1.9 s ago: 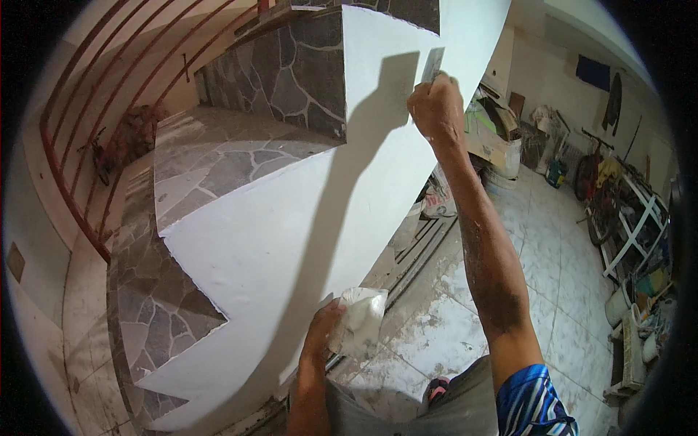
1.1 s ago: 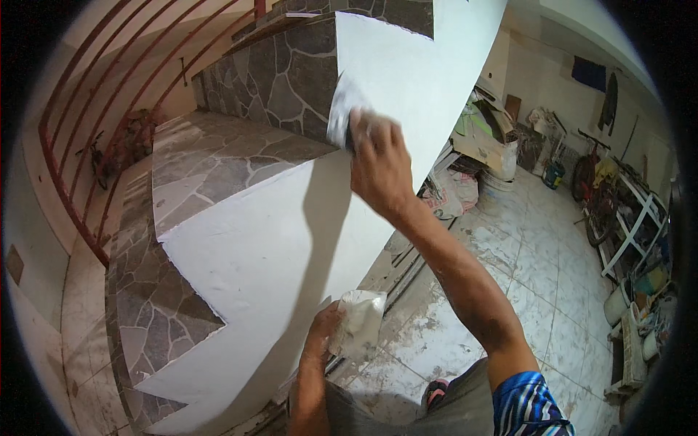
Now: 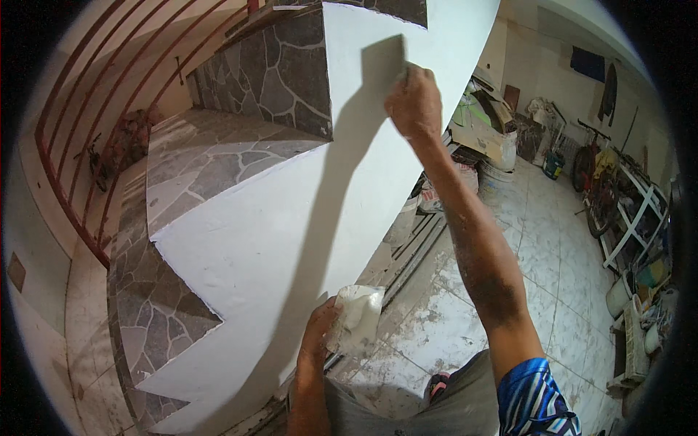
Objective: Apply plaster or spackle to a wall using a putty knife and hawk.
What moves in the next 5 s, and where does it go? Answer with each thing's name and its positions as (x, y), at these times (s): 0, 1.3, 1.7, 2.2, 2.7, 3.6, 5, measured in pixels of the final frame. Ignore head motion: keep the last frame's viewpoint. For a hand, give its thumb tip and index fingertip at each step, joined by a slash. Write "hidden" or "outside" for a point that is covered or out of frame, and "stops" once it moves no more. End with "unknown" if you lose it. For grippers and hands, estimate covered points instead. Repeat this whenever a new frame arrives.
metal putty scraper with black grip: (406, 59) (384, 317) (424, 149) (389, 53) (423, 78) (351, 90) (386, 104)
right hand: (393, 86)/(401, 73) (415, 319)/(391, 312) (443, 178)/(429, 161) (392, 89)/(396, 57) (409, 100)/(418, 90) (377, 106)/(372, 77) (381, 140)/(390, 120)

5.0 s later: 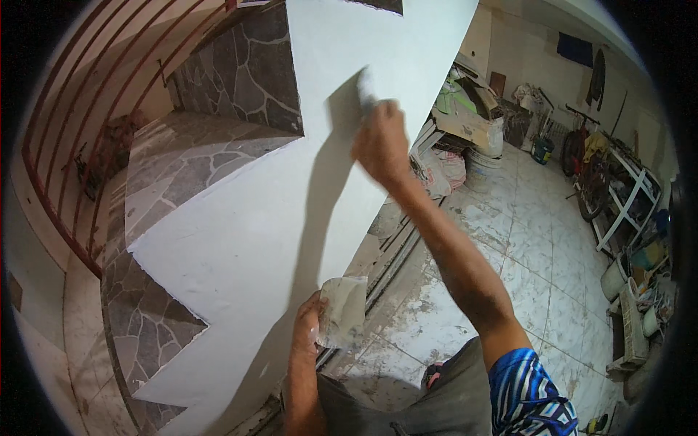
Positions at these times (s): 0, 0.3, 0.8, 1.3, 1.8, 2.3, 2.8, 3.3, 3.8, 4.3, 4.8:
metal putty scraper with black grip: (366, 92) (333, 181) (371, 123) (415, 128) (320, 170) (370, 61) (425, 52) (307, 100) (405, 16) (396, 91) (373, 134)
left hand: (326, 295)/(330, 286) (326, 296)/(335, 286) (322, 297)/(330, 287) (323, 296)/(328, 289) (323, 296)/(331, 286) (324, 297)/(332, 287) (326, 295)/(332, 287) (318, 298)/(323, 286) stops
right hand: (363, 129)/(371, 107) (366, 183)/(351, 159) (373, 153)/(375, 127) (409, 132)/(412, 135) (356, 177)/(345, 146) (371, 89)/(377, 71) (405, 69)/(414, 73) (343, 123)/(325, 92) (411, 47)/(407, 33) (388, 115)/(393, 104) (384, 160)/(376, 139)

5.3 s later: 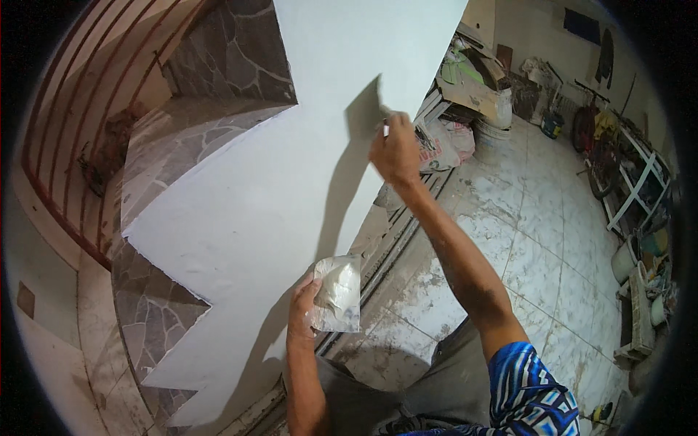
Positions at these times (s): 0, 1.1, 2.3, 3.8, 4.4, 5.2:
metal putty scraper with black grip: (383, 102) (395, 120) (432, 256) (428, 90) (348, 127) (373, 89)
metal plate loaded with plaster: (336, 293) (341, 293) (378, 275) (311, 346) (304, 355) (305, 350)
left hand: (317, 277)/(324, 267) (321, 276)/(330, 266) (364, 263)/(372, 262) (288, 328)/(284, 323) (281, 340)/(283, 329) (284, 334)/(282, 324)
right hand: (381, 130)/(383, 115) (391, 145)/(393, 128) (426, 270)/(427, 246) (422, 109)/(428, 98) (362, 152)/(364, 121) (379, 117)/(386, 87)

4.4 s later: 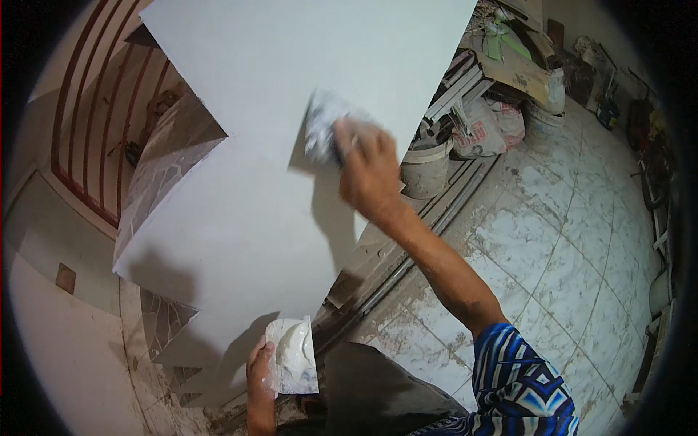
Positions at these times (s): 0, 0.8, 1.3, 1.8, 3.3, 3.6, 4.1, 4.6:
metal putty scraper with black grip: (333, 129) (363, 76) (430, 107) (387, 74) (269, 88) outside (273, 144) outside
left hand: (269, 340)/(277, 328) (271, 336)/(277, 323) (274, 334)/(279, 323) (272, 336)/(278, 323) (276, 332)/(282, 319) (278, 332)/(287, 317) stops
right hand: (354, 155)/(348, 120) (376, 110)/(376, 73) (419, 136)/(425, 105) (409, 102)/(410, 69) (324, 84)/(294, 47) (374, 1)/outside (299, 159)/(270, 128) (339, 10)/outside

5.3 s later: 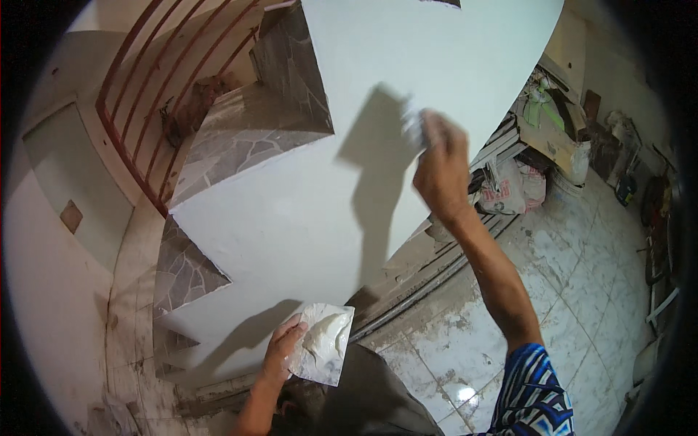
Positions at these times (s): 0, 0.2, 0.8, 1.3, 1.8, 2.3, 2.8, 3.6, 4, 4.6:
metal putty scraper with black grip: (413, 124) (443, 112) (409, 200) (382, 218) (396, 295) (347, 357) (387, 329) (475, 202) (470, 172) (467, 173)
metal plate loaded with plaster: (321, 343) (321, 342) (316, 344) (312, 340) (315, 331) (322, 329) (326, 337) (319, 344) (315, 347) (312, 349)
left hand: (303, 320)/(310, 314) (304, 320)/(308, 313) (299, 322)/(304, 312) (294, 318)/(290, 311) (294, 316)/(301, 305) (307, 321)/(321, 313) (297, 316)/(298, 308) (300, 324)/(299, 316) (299, 327)/(297, 317) (295, 329)/(296, 320)
right hand: (428, 148)/(421, 116) (436, 144)/(444, 114) (416, 212)/(414, 186) (389, 236)/(392, 212) (403, 305)/(400, 300) (371, 357)/(350, 350) (411, 331)/(386, 319) (476, 225)/(475, 214) (473, 186)/(474, 190) (466, 193)/(467, 181)

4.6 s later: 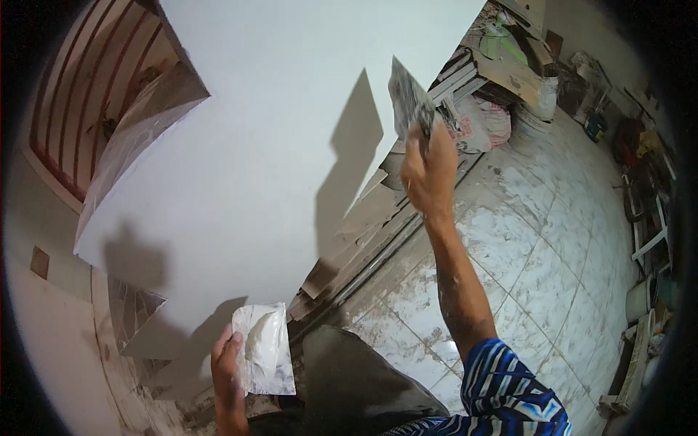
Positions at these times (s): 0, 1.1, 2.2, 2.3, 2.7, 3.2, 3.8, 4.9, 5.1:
metal putty scraper with black grip: (410, 102) (308, 198) (407, 92) (407, 92) (313, 191) (420, 103) (332, 218) (337, 272) (318, 320)
metal plate loaded with plaster: (263, 349) (265, 353) (265, 353) (265, 353) (267, 353) (266, 353) (265, 352) (274, 325) (277, 328)
left hand: (237, 331)/(240, 317) (236, 334)/(234, 326) (239, 333)/(244, 319) (237, 334)/(241, 320) (239, 333)/(240, 323) (241, 334)/(249, 320) (242, 332)/(252, 316) (246, 312)/(256, 298) (247, 308)/(256, 297)
right hand: (412, 128)/(412, 113) (322, 211)/(302, 187) (393, 129)/(399, 95) (396, 128)/(405, 94) (326, 206)/(313, 181) (405, 134)/(416, 101) (352, 227)/(337, 205) (370, 281)/(336, 262) (350, 317)/(315, 313)

